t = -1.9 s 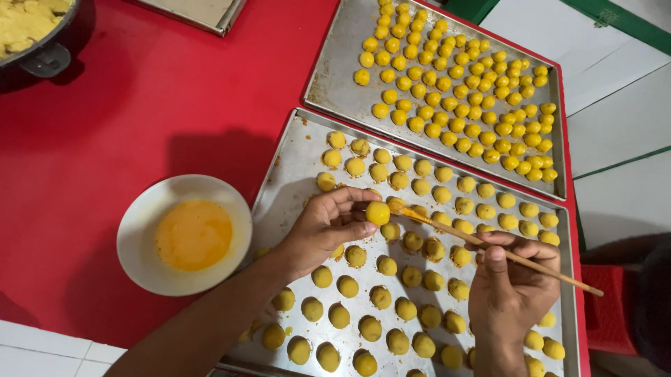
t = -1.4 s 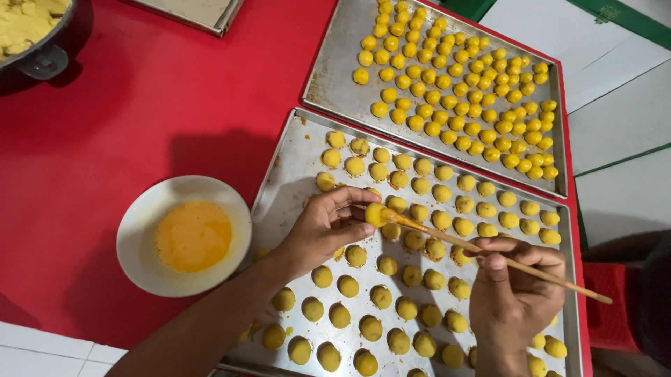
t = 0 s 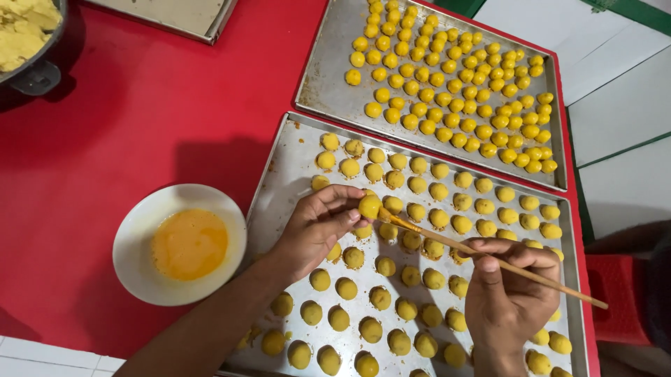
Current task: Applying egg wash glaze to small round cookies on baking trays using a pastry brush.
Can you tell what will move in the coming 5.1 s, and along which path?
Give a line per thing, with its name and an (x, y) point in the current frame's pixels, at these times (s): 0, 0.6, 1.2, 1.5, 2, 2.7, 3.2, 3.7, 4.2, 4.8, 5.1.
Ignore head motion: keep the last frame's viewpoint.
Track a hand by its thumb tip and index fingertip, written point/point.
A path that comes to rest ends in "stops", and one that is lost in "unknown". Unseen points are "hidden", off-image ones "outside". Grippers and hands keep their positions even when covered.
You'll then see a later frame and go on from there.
wooden-handled pastry brush: (491, 259) (488, 262) (487, 267) (500, 260) (501, 261) (502, 270) (525, 260) (265, 259) (231, 252) (239, 232) (235, 240)
small round yellow cookie: (370, 207) (371, 211) (372, 212) (373, 217) (375, 221) (376, 223) (374, 221) (373, 216) (367, 216) (376, 210) (376, 207)
left hand: (358, 215)/(363, 197) (362, 226)/(369, 198) (365, 225)/(368, 200) (367, 231)/(370, 206) (368, 233)/(371, 210) (371, 236)/(375, 212) (372, 234)/(372, 211) (338, 230)/(372, 209) (335, 220)/(353, 201) (328, 209)/(367, 193) (330, 207)/(365, 189)
right hand: (487, 258)/(513, 259) (486, 261)/(514, 262) (482, 266)/(509, 267) (492, 255)/(521, 259) (495, 257)/(525, 259) (492, 265)/(524, 269) (518, 251)/(553, 261) (239, 271)/(249, 266) (211, 270)/(217, 263) (225, 250)/(229, 237) (215, 256)/(223, 241)

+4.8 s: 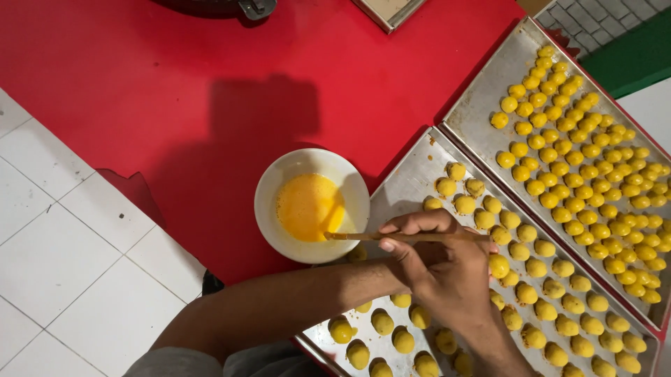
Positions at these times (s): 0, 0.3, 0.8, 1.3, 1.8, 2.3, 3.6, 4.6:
wooden-handled pastry brush: (407, 237) (408, 244) (417, 249) (433, 249) (428, 251) (593, 281) (633, 369) (624, 375)
small round yellow cookie: (498, 266) (499, 263) hidden hidden hidden (486, 245) (505, 278) (505, 267)
left hand: (454, 243)/(487, 243) (456, 242)/(487, 239) (399, 226)/(426, 221) (440, 249)/(474, 239) (444, 240)/(470, 248) (485, 258)/(483, 233) (499, 292)/(508, 268) (487, 281)/(504, 253)
right hand: (384, 246)/(395, 236) (379, 249)/(396, 240) (385, 251)/(408, 246) (419, 248)/(419, 245) (406, 254)/(427, 246) (623, 291)/(633, 298) (632, 367)/outside outside

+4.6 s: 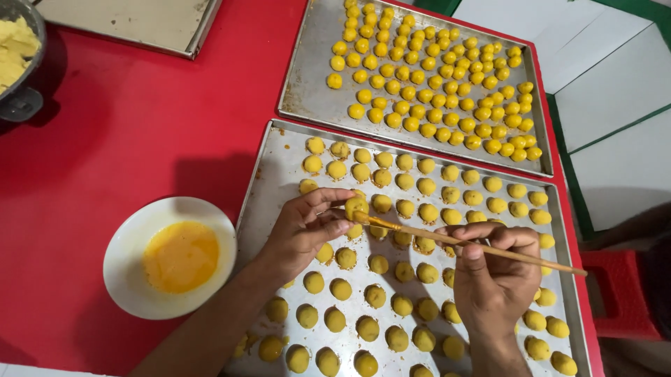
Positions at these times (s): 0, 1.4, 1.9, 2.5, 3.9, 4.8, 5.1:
wooden-handled pastry brush: (469, 244) (485, 239) (483, 250) (479, 254) (480, 246) (488, 251) (480, 255)
small round yellow cookie: (356, 208) (359, 220) (359, 224) (355, 217) stops
left hand: (347, 229)/(352, 197) (356, 238)/(356, 207) (356, 236)/(362, 210) (348, 230)/(356, 204) (355, 232)/(361, 205) (348, 230)/(356, 207) (355, 231)/(355, 207)
right hand: (471, 245)/(495, 244) (483, 237)/(511, 239) (482, 249)/(509, 247) (476, 253)/(504, 252) (483, 246)/(508, 246) (484, 247)/(510, 248) (477, 254)/(503, 253)

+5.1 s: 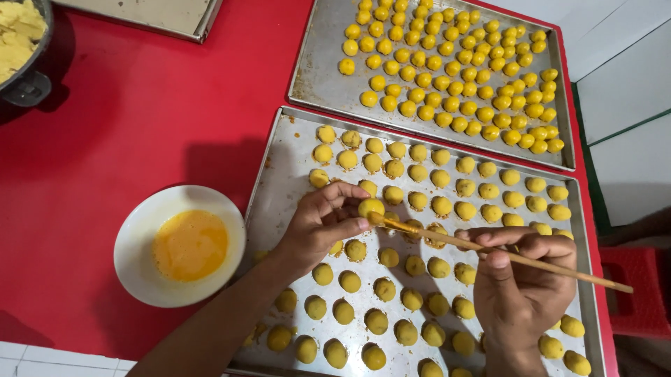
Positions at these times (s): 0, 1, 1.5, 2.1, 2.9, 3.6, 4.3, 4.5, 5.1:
wooden-handled pastry brush: (499, 253) (502, 251) (510, 248) (498, 255) (511, 259) (507, 240) (504, 250) (509, 245) (511, 249)
small round yellow cookie: (371, 210) (369, 208) (371, 210) (372, 210) (372, 215) (371, 210) (368, 210) (371, 215) (375, 225)
left hand: (366, 225)/(367, 199) (369, 224)/(364, 201) (365, 223)/(371, 196) (365, 227)/(370, 196) (365, 231)/(373, 201) (358, 221)/(364, 197) (361, 227)/(368, 196) (365, 231)/(370, 201) (373, 242)/(377, 211)
right hand: (496, 253)/(525, 252) (498, 249)/(526, 249) (505, 243)/(533, 245) (493, 252)/(522, 253) (506, 254)/(537, 258) (510, 239)/(536, 238) (504, 249)/(533, 248) (511, 243)/(537, 242) (511, 247)/(537, 244)

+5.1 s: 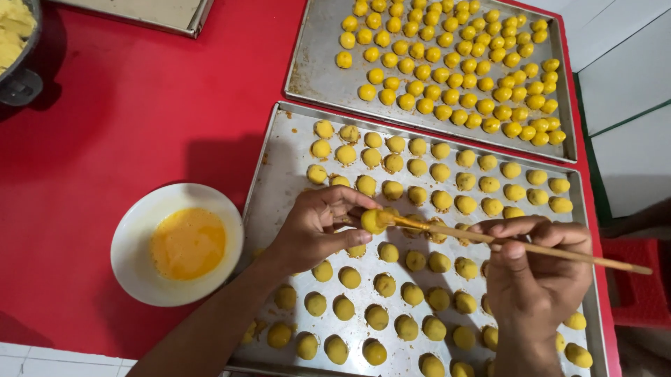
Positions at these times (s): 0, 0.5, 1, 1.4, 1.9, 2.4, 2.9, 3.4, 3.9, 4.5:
wooden-handled pastry brush: (512, 244) (552, 253) (583, 275) (594, 292) (598, 293) (560, 269) (560, 258) (549, 256) (554, 259) (564, 263)
small round yellow cookie: (373, 221) (384, 239) (422, 372) (414, 365) (406, 358) stops
left hand: (371, 238)/(375, 207) (384, 257)/(388, 223) outside/(445, 368) (411, 364)/(428, 364) (400, 353)/(427, 346) (303, 238)/(320, 210) (258, 135)/(269, 121) (254, 150)/(259, 138) (258, 155)/(259, 139) (254, 142)/(265, 133)
right hand: (511, 242)/(538, 239) (585, 256)/(610, 265) (633, 294)/(622, 286) (643, 309)/(656, 312) (650, 315)/(643, 303) (594, 276)/(609, 278) (586, 258)/(602, 265) (579, 257)/(595, 265) (577, 261)/(597, 261) (581, 265)/(602, 266)

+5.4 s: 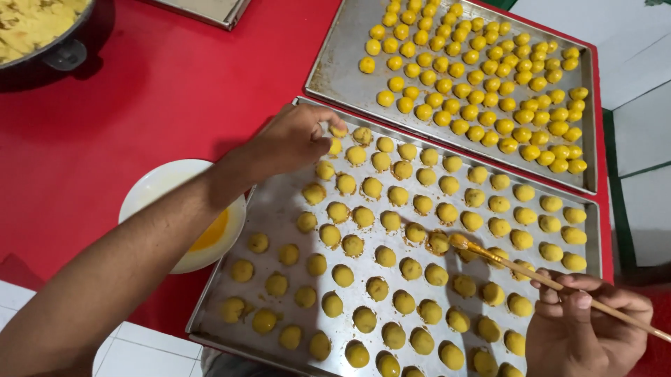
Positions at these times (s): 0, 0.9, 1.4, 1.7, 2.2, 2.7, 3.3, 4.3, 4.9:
wooden-handled pastry brush: (564, 290) (559, 287) (559, 289) (556, 286) (559, 290) (553, 291) (547, 287) (544, 287) (509, 248)
small round yellow cookie: (332, 304) (332, 304) (332, 304) (332, 304) (332, 304) (332, 304) (332, 304) (355, 300) (356, 234)
left hand: (322, 141)/(344, 135) (306, 129)/(288, 130) (322, 129)/(318, 114) (295, 156)/(328, 95) (353, 290)/(379, 243) (303, 368)/(326, 324) (308, 354)/(329, 330) (343, 310)/(357, 277) (336, 248)/(341, 212)
right hand: (583, 291)/(604, 299) (578, 290)/(600, 295) (577, 289)/(597, 296) (577, 286)/(597, 292) (585, 298)/(609, 305) (590, 302)/(606, 307) (581, 297)/(599, 298) (566, 289)/(585, 292) (554, 252)/(545, 241)

